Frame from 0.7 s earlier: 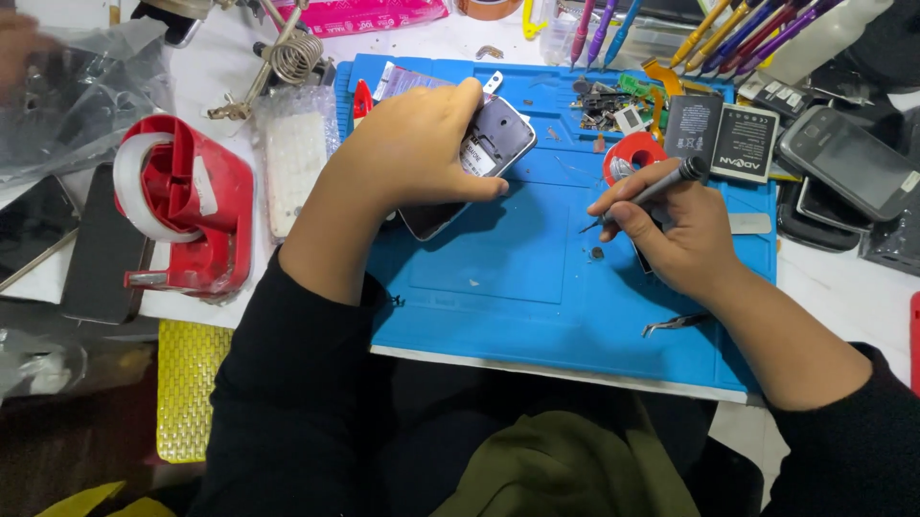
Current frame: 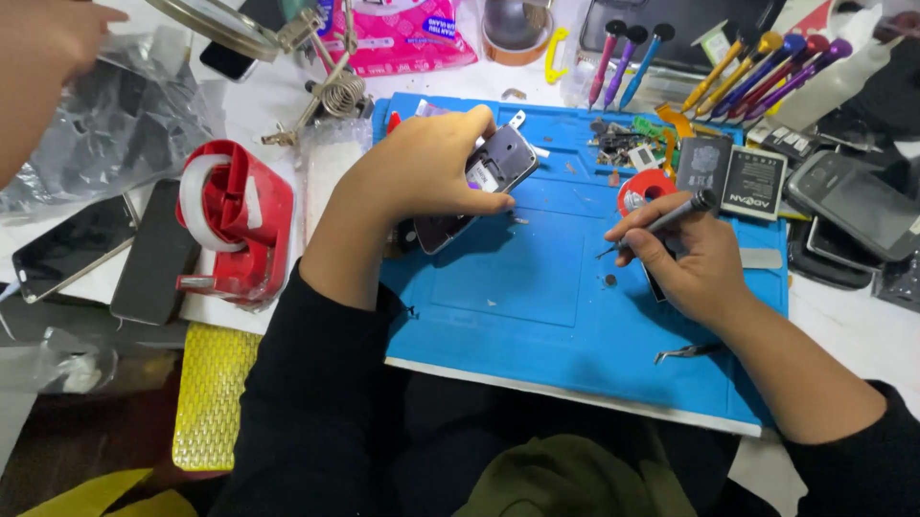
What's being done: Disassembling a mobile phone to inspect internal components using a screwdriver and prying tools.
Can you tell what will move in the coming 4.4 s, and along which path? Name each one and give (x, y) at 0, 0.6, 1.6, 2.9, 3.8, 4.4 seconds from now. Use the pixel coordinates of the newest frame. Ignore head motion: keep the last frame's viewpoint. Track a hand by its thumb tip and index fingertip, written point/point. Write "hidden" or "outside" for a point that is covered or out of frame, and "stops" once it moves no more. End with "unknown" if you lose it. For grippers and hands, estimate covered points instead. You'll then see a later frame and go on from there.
opened phone with silver rim: (477, 190) (529, 284) stops
silver precision screwdriver: (661, 223) (681, 218) (676, 219) (668, 266) (657, 271) (659, 273)
left hand: (508, 206)/(486, 149) (550, 262)/(541, 228) (455, 176)/(441, 172) (555, 214)/(561, 205) (537, 176)/(548, 178) (555, 195)/(557, 199)
right hand: (628, 229)/(634, 227) (647, 222)/(646, 217) (641, 225)/(641, 219) (617, 233)/(623, 227) stops

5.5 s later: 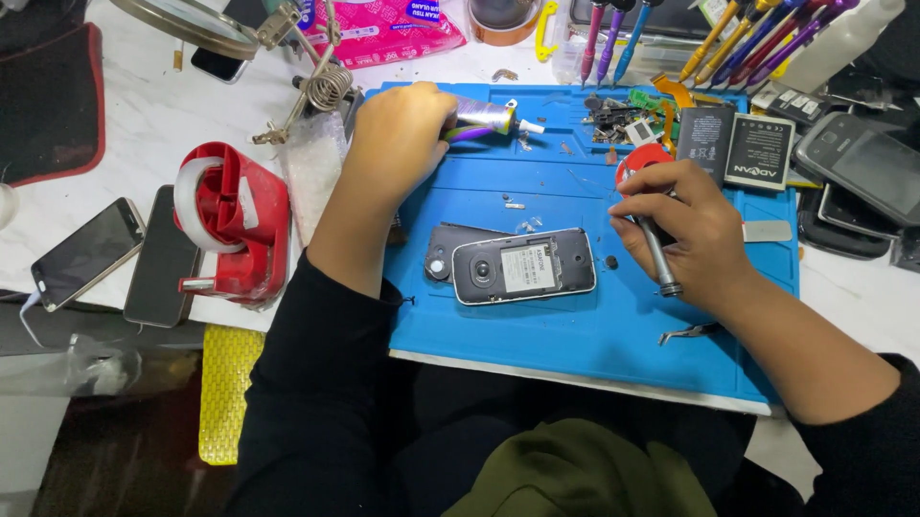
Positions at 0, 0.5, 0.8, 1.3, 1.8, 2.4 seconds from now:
silver precision screwdriver: (654, 250) (658, 252) (656, 251) (686, 213) (661, 243) (651, 254)
tiny silver phone part: (530, 224) hidden hidden hidden hidden (610, 219)
left hand: (434, 140)/(439, 132) (531, 221)/(543, 226) (514, 219)/(532, 231) (543, 213)/(545, 223) (584, 215)/(599, 204) (597, 225)/(603, 193)
right hand: (615, 217)/(617, 211) (618, 220)/(621, 212) (616, 222)/(616, 207) (649, 194)/(645, 175) (624, 210)/(622, 196) (615, 220)/(618, 214)

